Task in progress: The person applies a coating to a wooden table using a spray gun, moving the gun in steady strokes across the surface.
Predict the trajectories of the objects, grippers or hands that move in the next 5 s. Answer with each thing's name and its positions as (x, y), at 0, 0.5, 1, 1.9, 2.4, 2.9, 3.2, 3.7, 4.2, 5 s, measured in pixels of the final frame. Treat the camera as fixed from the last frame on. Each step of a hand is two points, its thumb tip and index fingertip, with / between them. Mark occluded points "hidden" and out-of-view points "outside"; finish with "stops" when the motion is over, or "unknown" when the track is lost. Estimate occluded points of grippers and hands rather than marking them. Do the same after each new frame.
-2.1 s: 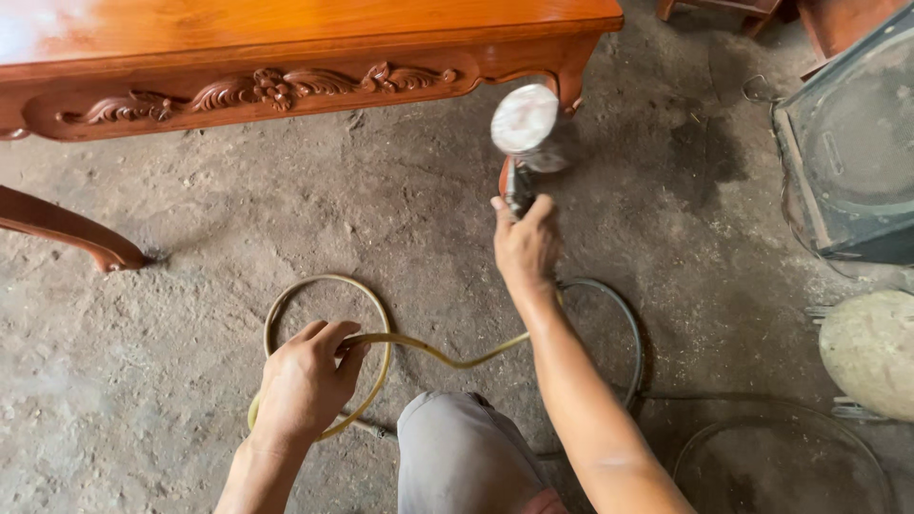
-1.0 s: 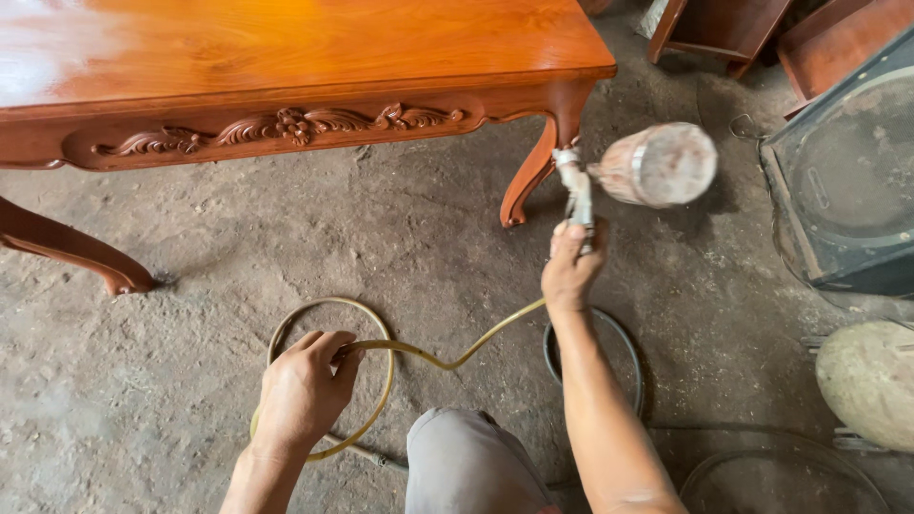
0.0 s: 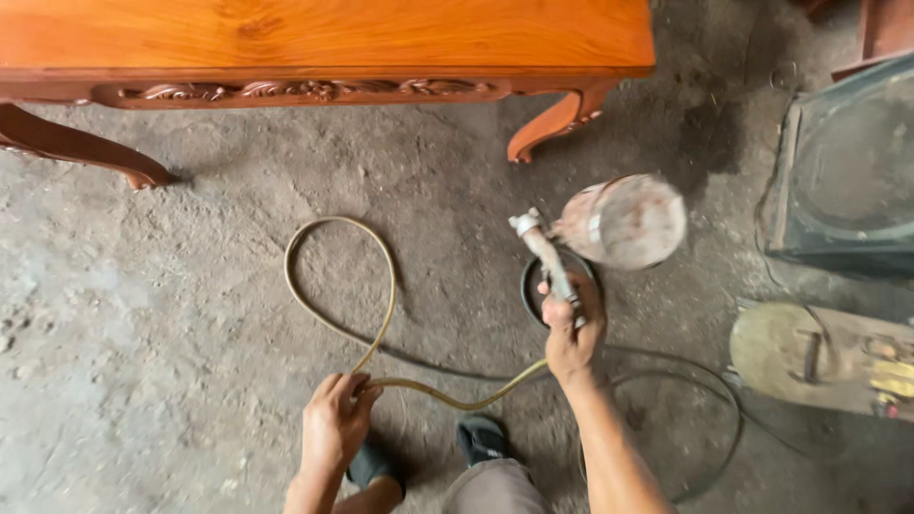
metal spray gun with paint cup: (588, 236) outside hidden hidden hidden outside outside outside outside outside
long yellowish air hose: (393, 381) (525, 478) (594, 297) outside outside outside outside outside outside outside
left hand: (377, 388)/(364, 379) (510, 492)/(478, 471) (538, 281)/(534, 280) outside outside outside outside outside outside outside
right hand: (564, 302)/(553, 287) outside/(879, 417) unknown

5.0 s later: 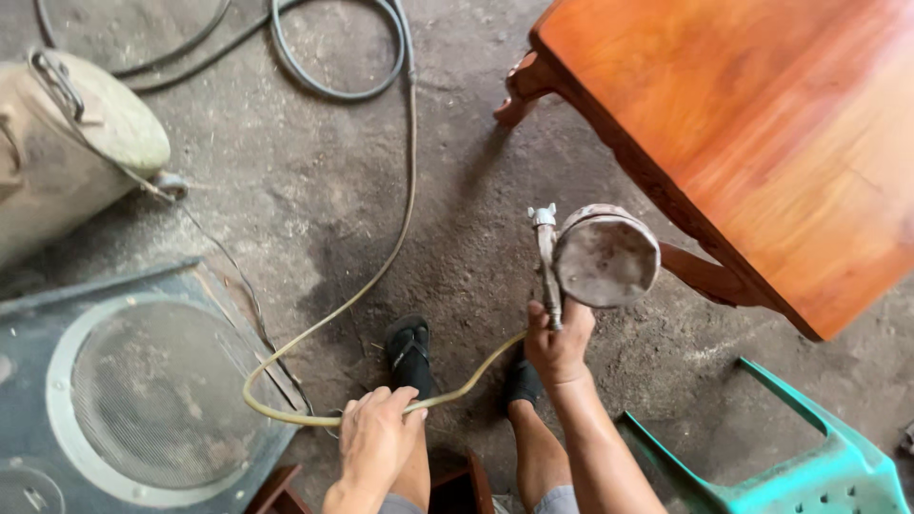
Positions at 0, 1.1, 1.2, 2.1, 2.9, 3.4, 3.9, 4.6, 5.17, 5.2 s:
metal spray gun with paint cup: (588, 260) (581, 296) (565, 289) (713, 314) (777, 420) (711, 406) (704, 367) (790, 421) outside outside
long yellowish air hose: (300, 418) (285, 370) (286, 375) (272, 367) (319, 371) (449, 388) (525, 385) (592, 398) (575, 425) (569, 424)
left hand: (423, 412)/(416, 389) (399, 390)/(393, 359) (401, 391)/(395, 363) (391, 397)/(390, 358) (428, 423)/(432, 380) (522, 437)/(531, 418) (586, 427)/(587, 408) (635, 449)/(636, 426) (638, 480)/(637, 446) (635, 481)/(634, 446)
right hand: (536, 301)/(555, 278) (524, 330)/(547, 301) (517, 317)/(538, 297) (625, 353)/(624, 335) (692, 431)/(698, 423) (672, 423)/(689, 427) (678, 399)/(693, 394) (767, 457)/(740, 446) outside outside

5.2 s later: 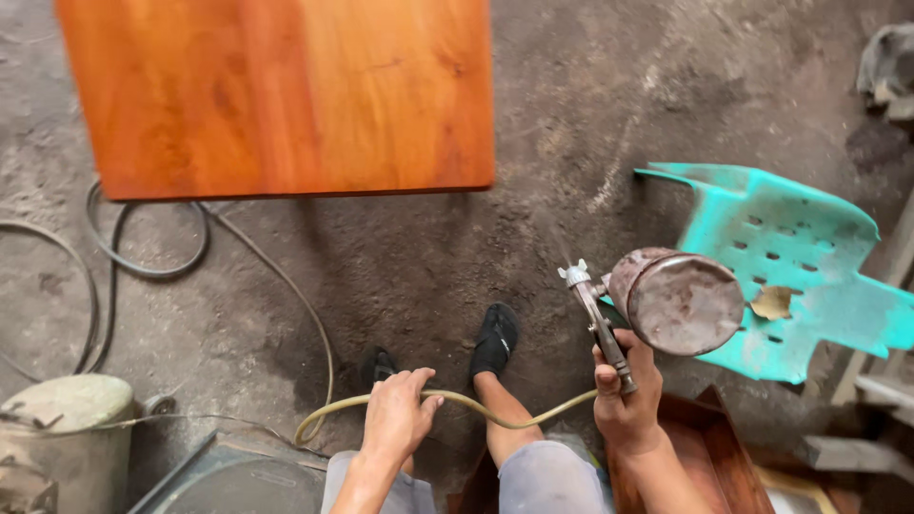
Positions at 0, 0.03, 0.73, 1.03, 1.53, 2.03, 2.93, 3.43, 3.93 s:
metal spray gun with paint cup: (650, 304) (639, 306) (406, 278) (402, 237) (408, 271) (324, 306) (290, 242) (217, 328) (207, 351)
long yellowish air hose: (343, 404) (337, 407) (212, 442) (190, 417) (188, 415) (168, 435) (209, 478) outside outside
left hand: (441, 399)/(431, 373) (438, 401)/(427, 376) (306, 435)/(304, 411) (272, 415)/(272, 394) (266, 415)/(269, 393) (261, 426)/(260, 402) (300, 435)/(292, 419) (235, 474)/(225, 452) (197, 446)/(197, 428)
right hand: (598, 368)/(606, 338) (592, 365)/(601, 336) (374, 312)/(410, 300) (376, 274)/(401, 268) (367, 295)/(397, 288) (309, 348)/(315, 331) (302, 284)/(311, 265) (212, 382)/(220, 363) (180, 442)/(228, 386)

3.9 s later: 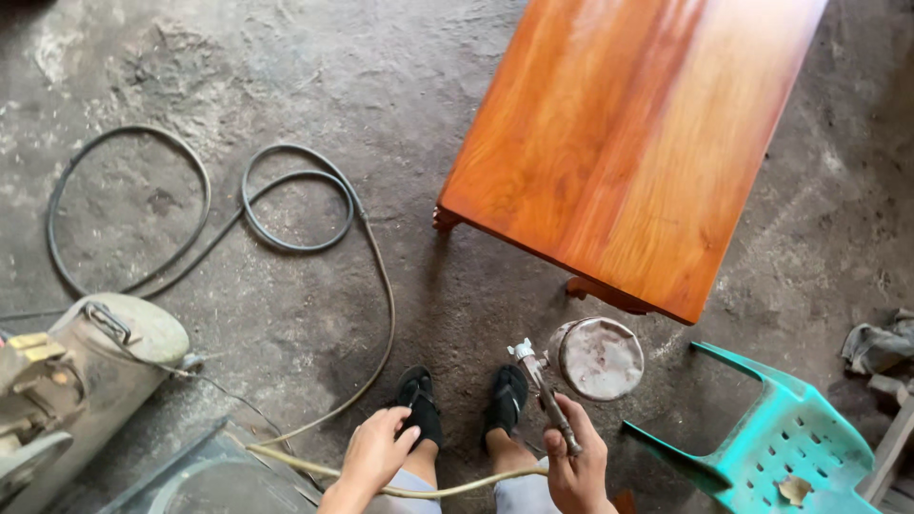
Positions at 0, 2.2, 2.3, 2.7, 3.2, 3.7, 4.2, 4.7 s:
metal spray gun with paint cup: (577, 367) hidden (571, 257) (715, 47) outside outside outside outside
long yellowish air hose: (307, 465) (362, 181) (362, 181) (400, 180) (522, 383) (576, 350) (606, 512) outside
carved orange wooden table: (636, 143) (518, 37) (499, 24) outside stops
left hand: (415, 430)/(407, 413) (329, 17)/(371, 20) (325, 1)/(360, 13) (566, 291)/(560, 262) (613, 405)/(588, 396) (639, 358)/(628, 359) outside outside

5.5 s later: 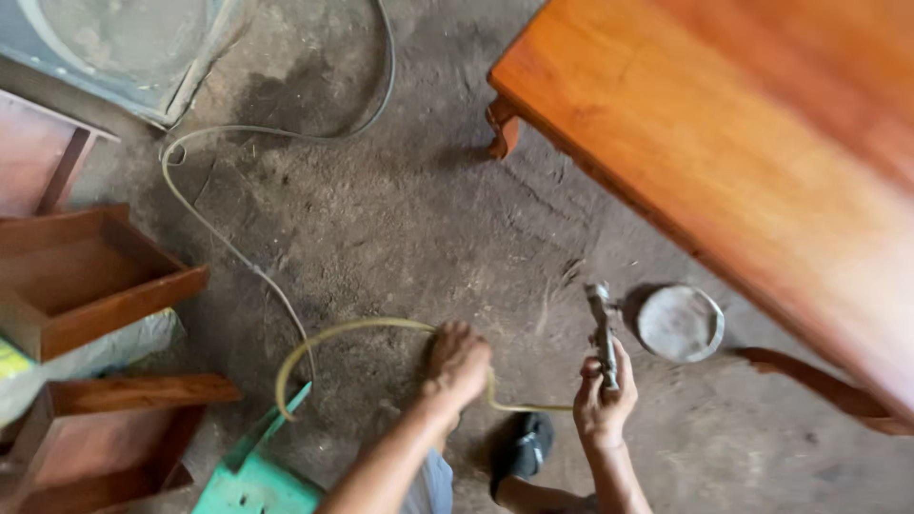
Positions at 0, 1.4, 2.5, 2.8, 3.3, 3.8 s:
metal spray gun with paint cup: (650, 326) (546, 222) (556, 256) (519, 240) (630, 324) (757, 441)
long yellowish air hose: (386, 323) (407, 258) (425, 250) (435, 284) (442, 262) (541, 309)
left hand: (479, 360)/(477, 356) (482, 302)/(474, 298) (486, 271)/(484, 274) (496, 277)/(489, 288) (521, 312)/(511, 305) (549, 358)/(539, 349)
right hand: (599, 366)/(610, 345) (526, 261)/(539, 256) (510, 295)/(526, 271) (495, 266)/(503, 257) (587, 333)/(600, 329) (696, 434)/(715, 422)

